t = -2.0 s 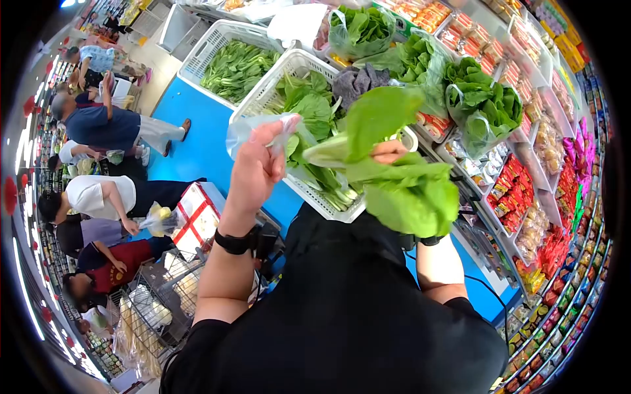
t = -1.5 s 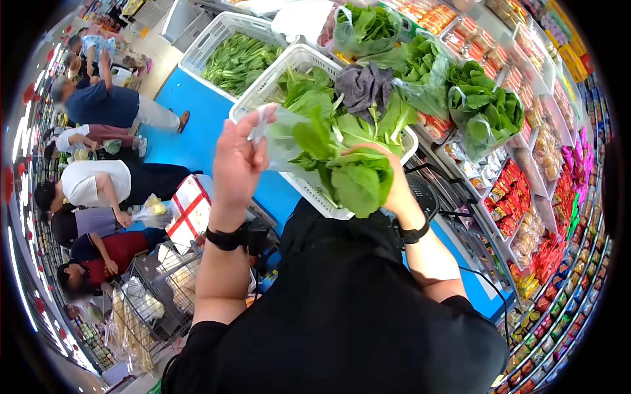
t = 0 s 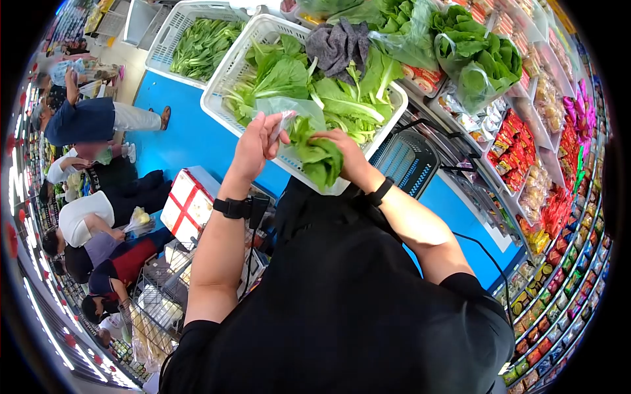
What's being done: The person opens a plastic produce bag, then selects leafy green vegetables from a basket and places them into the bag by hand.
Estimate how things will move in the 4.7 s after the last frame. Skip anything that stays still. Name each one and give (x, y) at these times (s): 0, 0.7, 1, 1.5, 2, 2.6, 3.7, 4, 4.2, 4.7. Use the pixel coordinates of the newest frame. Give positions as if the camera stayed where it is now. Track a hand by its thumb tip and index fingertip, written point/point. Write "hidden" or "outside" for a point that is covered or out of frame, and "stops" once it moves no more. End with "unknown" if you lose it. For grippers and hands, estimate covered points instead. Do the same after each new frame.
clear plastic produce bag: (289, 114) (289, 108) (286, 105) (266, 103) (258, 113) (303, 114) (156, 113) (130, 126) (118, 131) (112, 150)
leafy bok choy: (315, 156) (331, 146) (338, 150) (323, 164) (321, 149) (323, 133) (187, 129) (153, 129) (137, 128) (127, 143)
left hand: (259, 109)/(290, 111) (264, 94)/(296, 101) (266, 85)/(302, 93) (279, 89)/(315, 108) (275, 88)/(322, 114) (216, 89)/(270, 77) (160, 86)/(185, 73) (137, 102)/(154, 85) (119, 111)/(133, 93) (93, 159)/(114, 138)
right hand: (320, 160)/(311, 141) (334, 145)/(336, 126) (353, 133)/(347, 118) (341, 148)/(314, 143) (325, 122)/(311, 118) (359, 132)/(356, 132) (310, 135)/(314, 123) (266, 123)/(267, 114) (246, 118)/(249, 108) (277, 109)/(282, 107)

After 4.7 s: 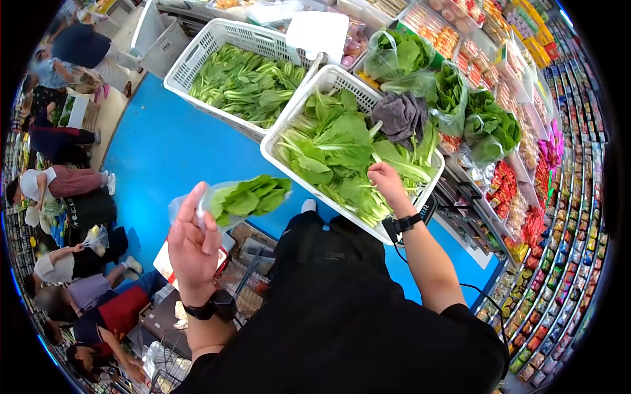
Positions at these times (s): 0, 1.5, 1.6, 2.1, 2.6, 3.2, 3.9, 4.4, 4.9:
clear plastic produce bag: (209, 203) (222, 223) (222, 228) (230, 218) (216, 197) (328, 155) (392, 136) (370, 148) (374, 146)
leafy bok choy: (246, 197) (243, 209) (247, 210) (261, 216) (253, 208) (325, 217) (409, 225) (399, 224) (390, 224)
leafy bok choy: hidden (330, 146) (330, 146) (331, 146) (352, 125) (383, 93) (422, 119) (461, 166) (464, 175)
left hand: (172, 215)/(202, 184) (206, 246)/(208, 230) (207, 244)/(209, 227) (213, 234)/(218, 217) (205, 211)/(204, 185) (400, 176)/(399, 153) (424, 184)/(428, 161) (415, 193)/(421, 159) (408, 203)/(414, 175)
right hand: (369, 170)/(369, 168) (287, 150)/(279, 144) (289, 153)/(280, 146) (292, 149)/(290, 134) (397, 142)/(399, 124) (392, 207)/(395, 209) (453, 202)/(456, 193) (413, 189)/(435, 163) (442, 206)/(456, 170)

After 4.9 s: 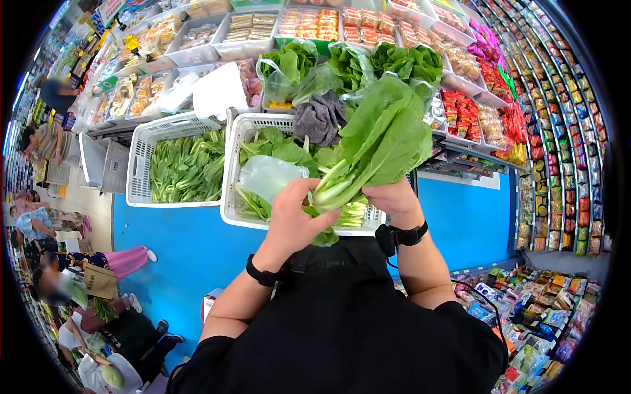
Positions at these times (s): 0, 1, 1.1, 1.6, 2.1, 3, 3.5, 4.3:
clear plastic produce bag: (270, 179) (299, 179) (294, 180) (292, 180) (291, 203) (267, 209) (289, 200) (294, 198)
leafy bok choy: (380, 143) (322, 178) (316, 174) (317, 192) (317, 196) (323, 193) (334, 209) (321, 199)
left hand: (330, 206)/(321, 180) (272, 170)/(283, 163) (265, 172)/(276, 166) (278, 186)/(287, 184) (320, 216)/(323, 208) (324, 218)/(318, 206) (314, 247)/(314, 235) (329, 243)/(329, 229)
right hand: (361, 190)/(359, 148) (295, 206)/(296, 183) (304, 207)/(301, 188) (329, 196)/(332, 175) (321, 198)/(317, 190) (321, 198)/(317, 190) (340, 209)/(340, 198) (320, 210)/(319, 201)

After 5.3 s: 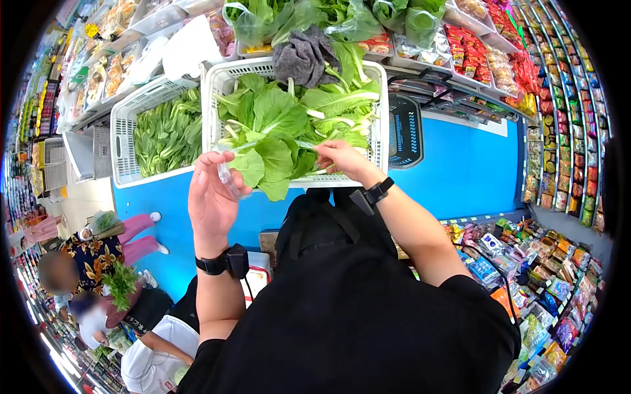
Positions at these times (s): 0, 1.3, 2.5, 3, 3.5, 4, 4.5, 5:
clear plastic produce bag: (268, 156) (234, 152) (265, 165) (253, 162) (264, 162) (223, 166) (206, 156) (196, 169)
leafy bok choy: (266, 165) (250, 180) (282, 191) (279, 197) (266, 187) (249, 175) (242, 144) (232, 159)
left hand: (200, 172)/(219, 154) (138, 177)/(183, 158) (254, 181)/(276, 180) (254, 177)/(268, 171) (285, 182)/(287, 172) (183, 186)/(208, 157) (149, 180)/(172, 147) (140, 200)/(159, 169)
right hand: (316, 145)/(317, 153) (285, 182)/(272, 173) (279, 178)/(274, 173) (285, 166)/(277, 164) (289, 161)/(293, 156) (327, 92)/(328, 89) (349, 149)/(356, 149) (359, 107)/(361, 93)

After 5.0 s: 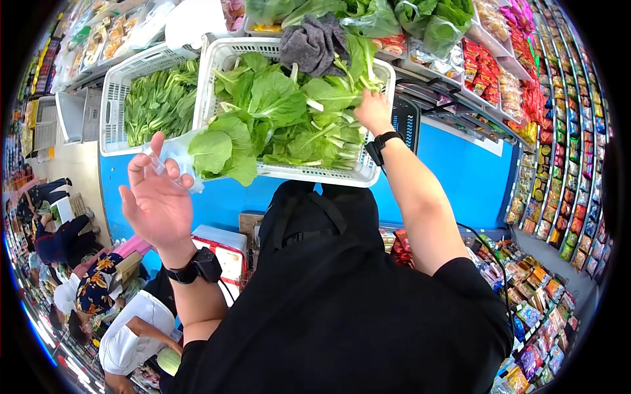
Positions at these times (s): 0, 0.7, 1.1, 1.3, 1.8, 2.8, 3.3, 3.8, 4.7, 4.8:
clear plastic produce bag: (182, 158) (173, 161) (176, 158) (181, 155) (182, 159) (212, 152) hidden hidden (248, 154) (247, 157)
leafy bok choy: (223, 151) (217, 149) (213, 146) (219, 143) (220, 151) (244, 158) (272, 200) (265, 211) (292, 179) hidden
broad-leaved bok choy: (311, 145) (311, 145) (311, 145) (311, 145) (319, 142) (329, 65) (240, 104) (266, 119) (320, 117) (294, 127)
left hand: (120, 188)/(142, 154) (111, 190)/(132, 159) (120, 185)/(144, 157) (122, 182)/(147, 154) (129, 182)/(157, 155) (181, 166)/(205, 150) (245, 161)/(244, 130) (224, 183)/(235, 131) (203, 153)/(223, 130) (206, 153)/(226, 133)
right hand: (362, 105)/(367, 92) (374, 85)/(376, 80) (355, 123)/(359, 122) (354, 127)/(363, 116) (359, 128)/(360, 123) (416, 116)/(428, 95) (274, 210)/(253, 215) (329, 154)/(300, 118) (320, 134)/(322, 111) (282, 162)/(281, 140)

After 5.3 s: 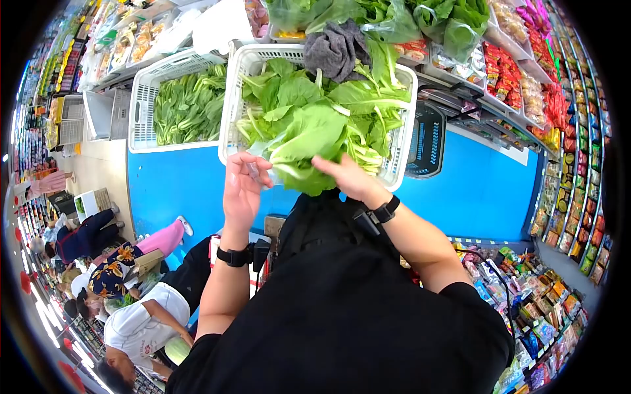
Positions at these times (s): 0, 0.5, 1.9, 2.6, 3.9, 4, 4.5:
clear plastic produce bag: (264, 163) (269, 157) (245, 157) (265, 150) (367, 144) (369, 150) (363, 160)
broad-leaved bok choy: (309, 146) (330, 156) (279, 162) (281, 164) (355, 158) (361, 167) (369, 175)
left hand: (230, 173)/(252, 156) (270, 195)/(288, 175) (212, 186)/(243, 169) (184, 165)/(206, 154) (329, 160)/(327, 154) (347, 181)/(345, 174) (356, 185)/(348, 176)
right hand: (315, 156)/(308, 152) (315, 170)/(309, 164) (269, 183)/(277, 150) (327, 147)/(328, 148) (407, 154)/(404, 144) (410, 162)/(407, 151) (408, 169)/(404, 162)

